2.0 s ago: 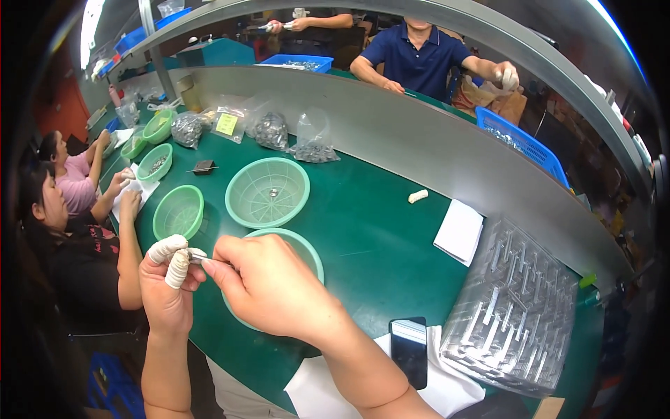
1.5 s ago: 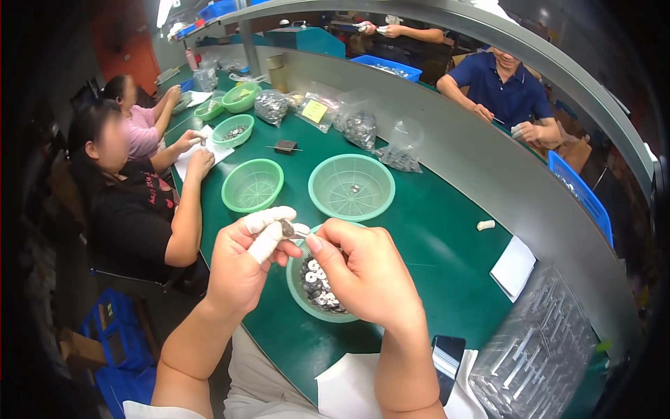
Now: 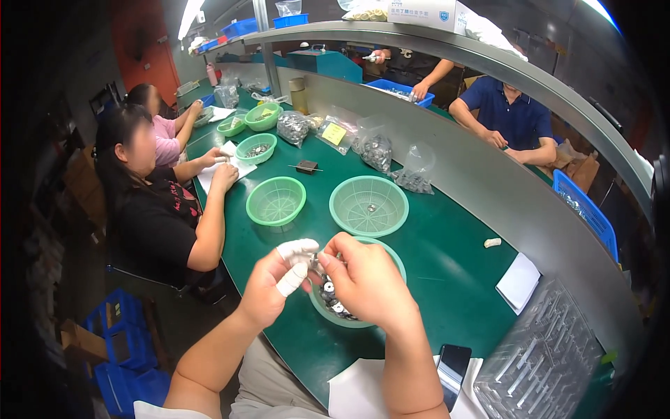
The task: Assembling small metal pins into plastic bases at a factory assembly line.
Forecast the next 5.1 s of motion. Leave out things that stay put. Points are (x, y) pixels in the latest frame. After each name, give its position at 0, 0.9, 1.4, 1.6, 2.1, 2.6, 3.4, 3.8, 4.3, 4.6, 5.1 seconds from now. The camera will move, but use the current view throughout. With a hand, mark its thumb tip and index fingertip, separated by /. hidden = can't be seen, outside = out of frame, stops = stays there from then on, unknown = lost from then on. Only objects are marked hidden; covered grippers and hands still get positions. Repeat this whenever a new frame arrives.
thin metal pin tool: (320, 260) (345, 246) (360, 238) (357, 229) (345, 227) (314, 266) (343, 306) (353, 320) (353, 322) (354, 324) (347, 332)
small round metal disc: (313, 262) (302, 285) (349, 226) (363, 207) stops
small round metal disc: hidden hidden hidden hidden hidden hidden hidden (349, 311) (350, 317) (352, 321) (344, 330)
left hand: (309, 270)/(313, 247) (292, 281)/(311, 286) (345, 218)/(347, 205) (354, 239)/(358, 220) (350, 284)/(369, 272) (345, 283)/(354, 276) (341, 290)/(348, 283) (341, 310)/(350, 304) (341, 323)/(349, 311) (343, 329)/(352, 315) (344, 342)/(351, 322)
right hand: (326, 257)/(332, 262) (308, 289)/(309, 282) (367, 229)/(373, 232) (368, 233)/(377, 232) (356, 233)/(355, 253) (320, 274)/(326, 287) (363, 325)/(355, 338) (359, 324)/(351, 336) (359, 326)/(351, 336) (358, 327)/(353, 335) (354, 333)/(348, 345)

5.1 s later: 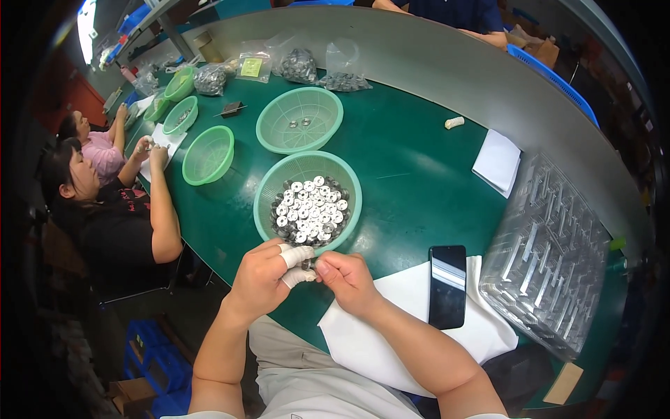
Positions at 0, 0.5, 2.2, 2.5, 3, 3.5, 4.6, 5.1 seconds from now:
thin metal pin tool: (313, 265) (309, 277) hidden hidden (285, 287) (263, 328) (227, 365) (263, 317)
small round metal disc: (307, 264) (303, 276) hidden (293, 298) (281, 287) hidden (221, 360) hidden
left hand: (313, 277)/(311, 252) (314, 292)/(289, 278) (301, 301)/(284, 288) (295, 308)/(272, 300) (286, 305)/(263, 301) (239, 333)/(240, 327) (221, 378)/(231, 372) (231, 166)/(230, 161)
right hand: (319, 263)/(320, 279) (312, 274)/(318, 286) (307, 291)/(318, 298) (298, 298)/(305, 302) (290, 291)/(300, 298) (259, 336)/(274, 337) (245, 379)/(256, 373) (273, 323)/(286, 325)

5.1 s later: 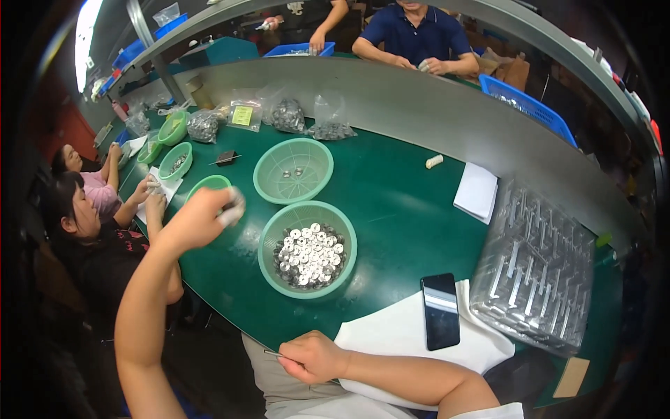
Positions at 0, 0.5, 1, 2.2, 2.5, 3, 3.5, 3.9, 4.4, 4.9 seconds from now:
thin metal pin tool: (273, 354) (272, 349) (270, 345) (276, 330) (274, 330) (282, 323) (289, 319) (285, 327) stops
small round metal disc: hidden hidden hidden hidden hidden (258, 313) (275, 319) (267, 314) (277, 323) (275, 329)
left hand: (234, 218)/(233, 214) (298, 272)/(310, 247) (297, 260)/(304, 252) (246, 274)/(247, 271) (232, 289)/(233, 285) (250, 311)/(251, 301) (269, 320)/(273, 308) (265, 318)/(268, 307) (279, 326)/(276, 318) (274, 331)/(271, 325)
right hand: (283, 359)/(295, 360) (282, 355)/(296, 357) (281, 352)/(293, 354) (281, 338)/(293, 343) (281, 337)/(294, 344) (287, 329)/(291, 338) (292, 322)/(302, 338) (288, 330)/(299, 340) (286, 327)/(293, 334) (283, 332)/(292, 338)

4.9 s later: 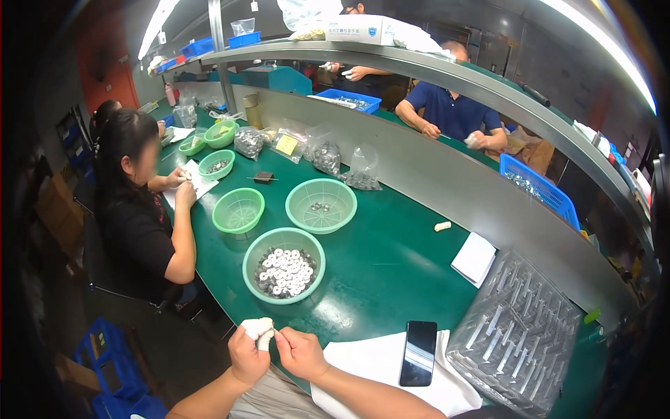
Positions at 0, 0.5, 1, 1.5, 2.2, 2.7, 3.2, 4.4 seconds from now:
thin metal pin tool: (275, 331) (272, 332) (269, 334) (294, 332) hidden hidden hidden (301, 325)
small round metal disc: (270, 330) (267, 332) (264, 332) (290, 329) (321, 318) (307, 330) (304, 331) hidden
left hand: (268, 332)/(269, 325) (266, 333)/(265, 327) (271, 342)/(267, 328) (297, 334)/(292, 329) (316, 328)/(317, 311) (306, 339)/(304, 323) (312, 340)/(294, 337) (290, 272)/(296, 250)
right hand: (276, 335)/(282, 343) (274, 337)/(280, 343) (274, 335)/(278, 350) (296, 336)/(297, 340) (323, 325)/(321, 329) (318, 328)/(316, 341) (309, 332)/(307, 339) (311, 323)/(307, 334)

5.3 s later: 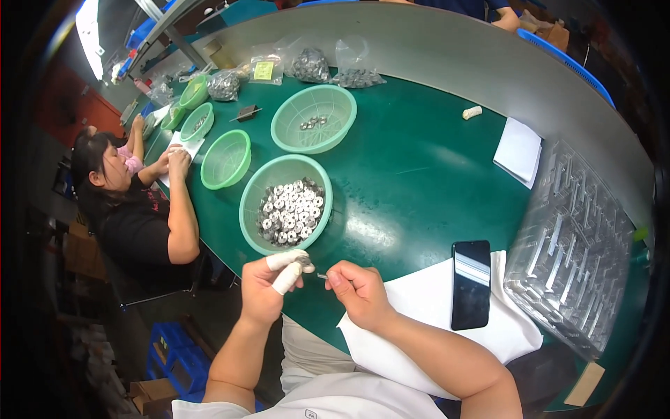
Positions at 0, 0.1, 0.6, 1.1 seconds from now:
small round metal disc: (305, 263) (314, 268) (318, 268) (317, 273)
left hand: (297, 266)/(303, 255) (305, 272)/(311, 261) (316, 278)/(318, 263) (313, 281)/(314, 267)

